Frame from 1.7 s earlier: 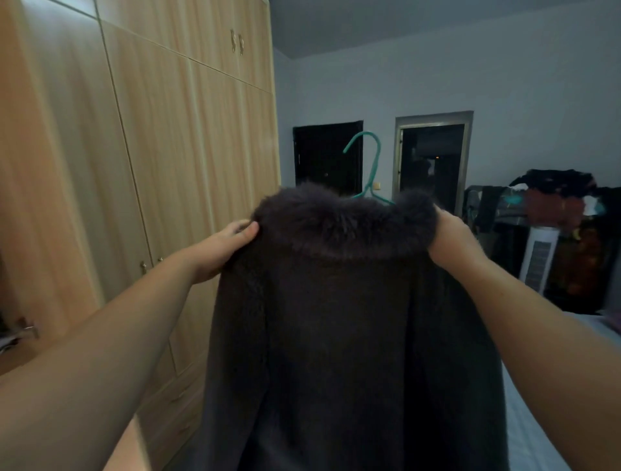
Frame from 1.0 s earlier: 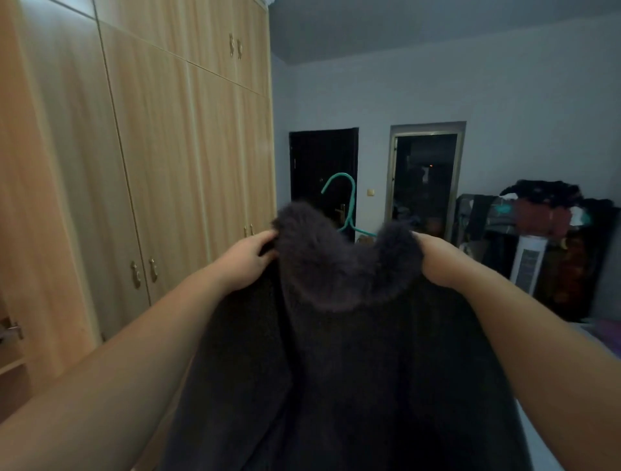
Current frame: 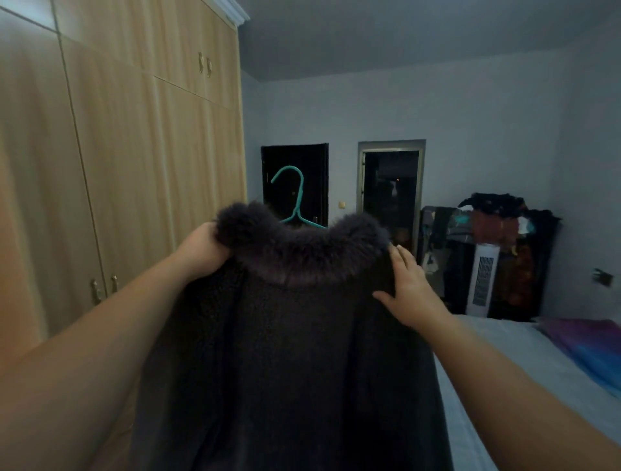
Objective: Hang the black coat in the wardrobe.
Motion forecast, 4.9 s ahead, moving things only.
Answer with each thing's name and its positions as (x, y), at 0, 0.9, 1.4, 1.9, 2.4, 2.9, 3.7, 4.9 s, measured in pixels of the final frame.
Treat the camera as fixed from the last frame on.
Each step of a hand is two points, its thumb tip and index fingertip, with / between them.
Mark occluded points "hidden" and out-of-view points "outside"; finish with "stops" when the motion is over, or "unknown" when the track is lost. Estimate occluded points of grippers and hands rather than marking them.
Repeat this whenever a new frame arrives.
black fur-collared coat on teal hanger: (296, 354) (309, 367) (290, 379) (199, 384) outside hidden outside outside
left hand: (229, 241)/(229, 246) (238, 263)/(235, 267) (240, 280)/(250, 259) (116, 315)/(95, 275) outside unknown
right hand: (374, 291)/(388, 246) (351, 272)/(352, 252) (331, 278)/(331, 285) (237, 288)/(243, 292) outside outside outside outside

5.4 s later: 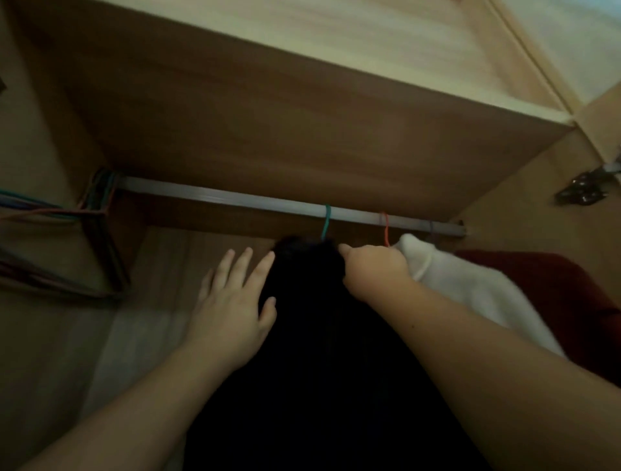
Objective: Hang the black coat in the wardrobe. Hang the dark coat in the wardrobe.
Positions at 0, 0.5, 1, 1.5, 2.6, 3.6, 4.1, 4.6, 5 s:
black fur-collared coat on teal hanger: (325, 374) outside hidden hidden hidden hidden hidden hidden hidden
left hand: (273, 293)/(269, 247) (292, 360)/(278, 290) unknown
right hand: (350, 271)/(338, 245) (405, 326)/(391, 273) outside unknown

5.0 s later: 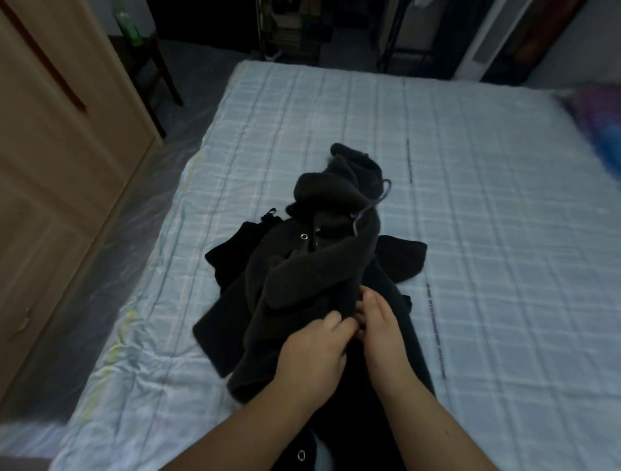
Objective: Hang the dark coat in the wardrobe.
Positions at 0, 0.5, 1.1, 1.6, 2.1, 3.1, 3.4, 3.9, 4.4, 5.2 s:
dark buttoned coat on purple hanger: (325, 296) (348, 330) (399, 389) outside outside hidden hidden outside hidden hidden
left hand: (343, 354)/(354, 330) (395, 438)/(417, 393) (393, 370)/(425, 295) unknown
right hand: (360, 291)/(350, 287) (407, 331)/(408, 308) (547, 363)/(559, 322) unknown

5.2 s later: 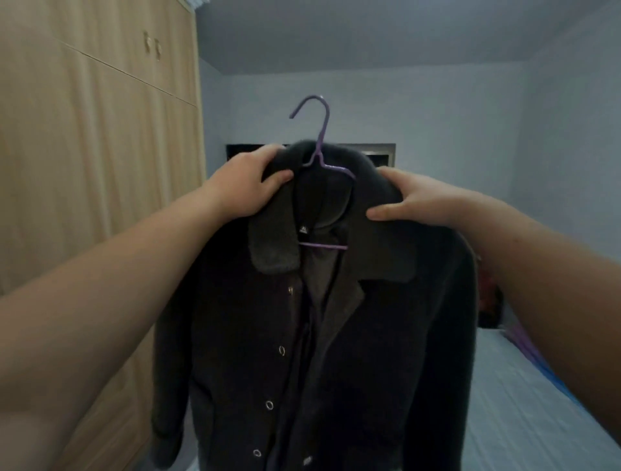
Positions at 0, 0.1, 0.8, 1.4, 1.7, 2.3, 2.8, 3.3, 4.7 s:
dark buttoned coat on purple hanger: (320, 340) (307, 341) (36, 413) hidden hidden hidden hidden hidden hidden
left hand: (288, 175)/(290, 157) (270, 184)/(272, 163) outside unknown
right hand: (362, 216)/(362, 182) (349, 217)/(348, 184) (97, 213)/(107, 196) unknown

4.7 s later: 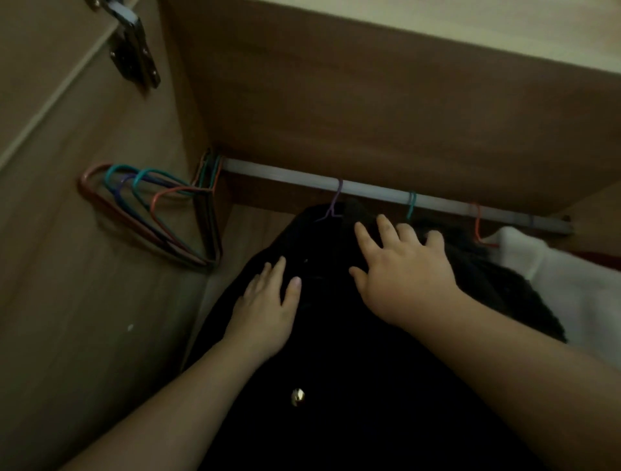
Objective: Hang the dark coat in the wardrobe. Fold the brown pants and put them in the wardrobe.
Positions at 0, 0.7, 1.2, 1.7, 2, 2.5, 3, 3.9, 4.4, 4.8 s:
dark buttoned coat on purple hanger: (349, 369) outside outside outside outside hidden hidden hidden hidden hidden
left hand: (297, 277)/(285, 256) outside unknown
right hand: (350, 264)/(357, 222) outside unknown

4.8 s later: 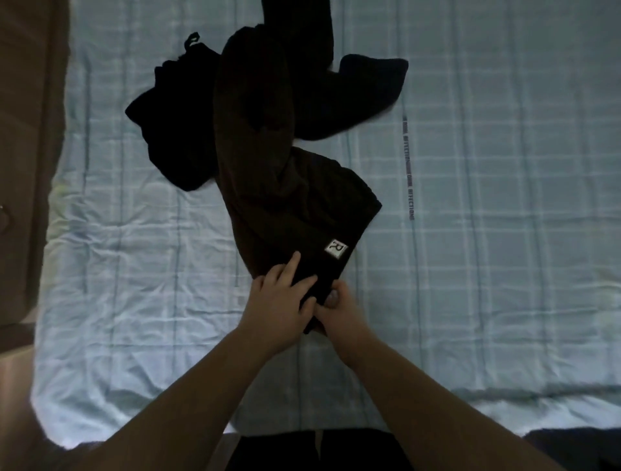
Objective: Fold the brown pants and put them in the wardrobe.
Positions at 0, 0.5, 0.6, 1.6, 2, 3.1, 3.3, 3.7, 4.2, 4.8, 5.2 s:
brown pants: (281, 180) (278, 183) (280, 187) (274, 204) (260, 199) hidden hidden hidden outside outside outside
left hand: (313, 296)/(315, 270) (305, 312)/(272, 271) (317, 314)/(278, 275) (246, 317)/(246, 280) (158, 336)/(153, 321) unknown
right hand: (309, 307)/(317, 289) (370, 266)/(367, 234) (375, 248)/(371, 207) (370, 253)/(360, 237) (409, 295)/(400, 285) unknown

